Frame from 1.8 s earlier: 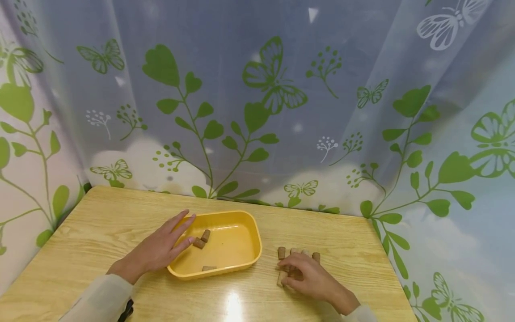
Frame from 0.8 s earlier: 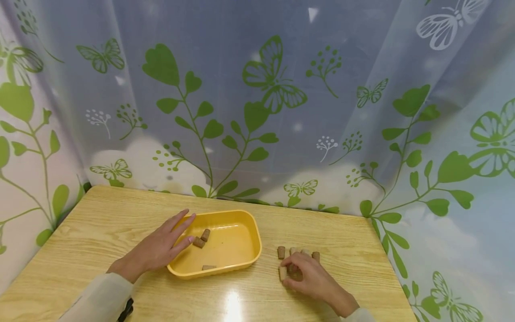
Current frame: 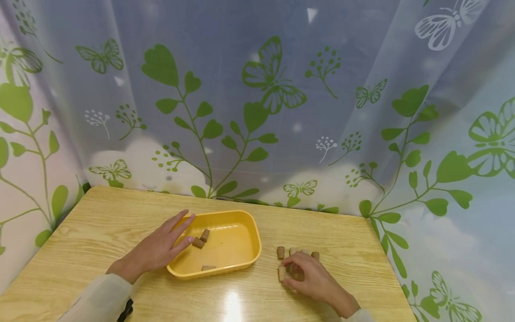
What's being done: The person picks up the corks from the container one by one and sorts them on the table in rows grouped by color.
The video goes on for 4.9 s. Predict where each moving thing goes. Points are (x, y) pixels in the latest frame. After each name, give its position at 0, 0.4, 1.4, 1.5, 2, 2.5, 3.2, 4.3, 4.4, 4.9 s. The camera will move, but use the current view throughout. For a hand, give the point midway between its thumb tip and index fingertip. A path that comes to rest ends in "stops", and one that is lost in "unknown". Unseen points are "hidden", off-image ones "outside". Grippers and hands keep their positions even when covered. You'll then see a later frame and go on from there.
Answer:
right hand: (281, 266) (282, 257) (253, 242) (250, 242) (240, 241) (235, 242) (223, 245) (210, 257) (210, 258) (207, 261)

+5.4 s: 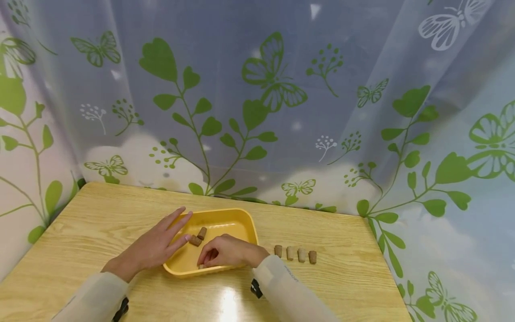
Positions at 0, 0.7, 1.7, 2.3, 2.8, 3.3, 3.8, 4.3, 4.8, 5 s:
light tan cork: (202, 266) (213, 246) (247, 240) (272, 247) (283, 253) (294, 268) (292, 274) stops
right hand: (205, 260) (214, 242) (248, 235) (269, 240) (282, 246) (292, 259) (292, 264) (289, 263) stops

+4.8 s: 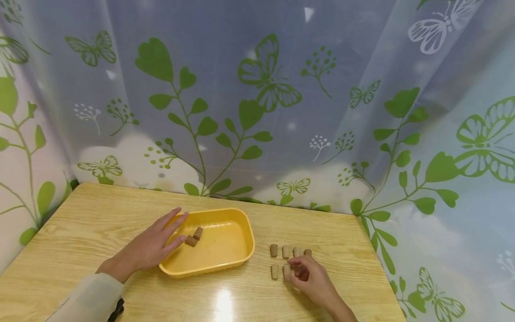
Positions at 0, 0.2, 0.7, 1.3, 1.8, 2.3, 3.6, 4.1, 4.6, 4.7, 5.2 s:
right hand: (285, 264) (284, 266) (283, 267) (284, 266) (288, 259) (282, 250) (248, 233) (228, 230) (216, 225) (215, 225) (207, 225)

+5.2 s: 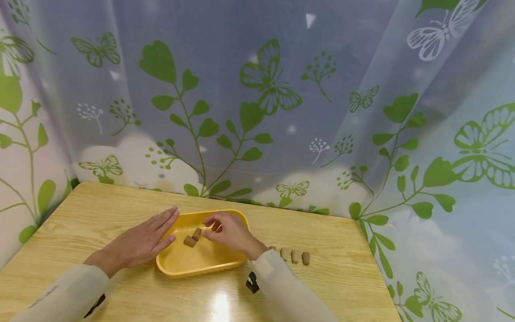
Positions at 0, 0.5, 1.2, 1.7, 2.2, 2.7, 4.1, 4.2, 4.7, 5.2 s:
dark brown cork: (196, 233) (196, 233) (197, 234) (197, 233) (199, 233) (201, 234) (222, 231) (226, 232) (246, 238) (269, 246)
right hand: (206, 226) (202, 227) (198, 225) (198, 228) (201, 229) (205, 231) (225, 228) (228, 228) (247, 234) (268, 241)

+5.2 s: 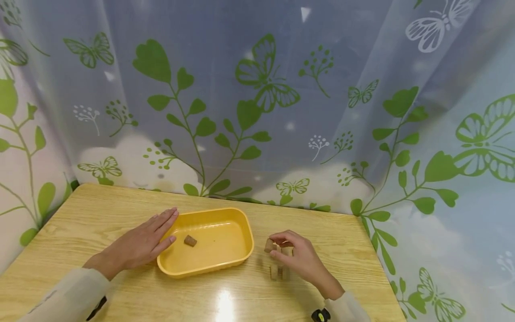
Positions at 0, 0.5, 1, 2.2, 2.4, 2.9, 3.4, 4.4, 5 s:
dark brown cork: (269, 245) (286, 247) (295, 256) (297, 273) stops
right hand: (269, 240) (286, 241) (293, 251) (296, 266) stops

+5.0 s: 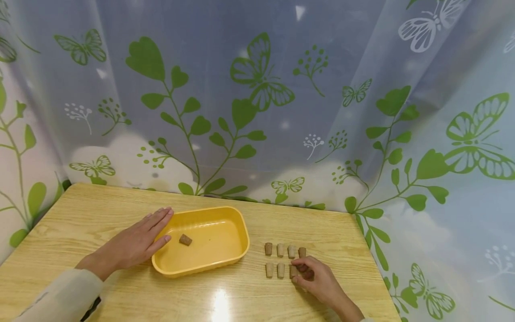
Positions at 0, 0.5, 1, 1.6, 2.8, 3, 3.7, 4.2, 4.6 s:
right hand: (290, 265) (289, 265) (292, 261) (291, 251) (258, 241) (252, 238) (229, 235) (211, 231) (201, 228)

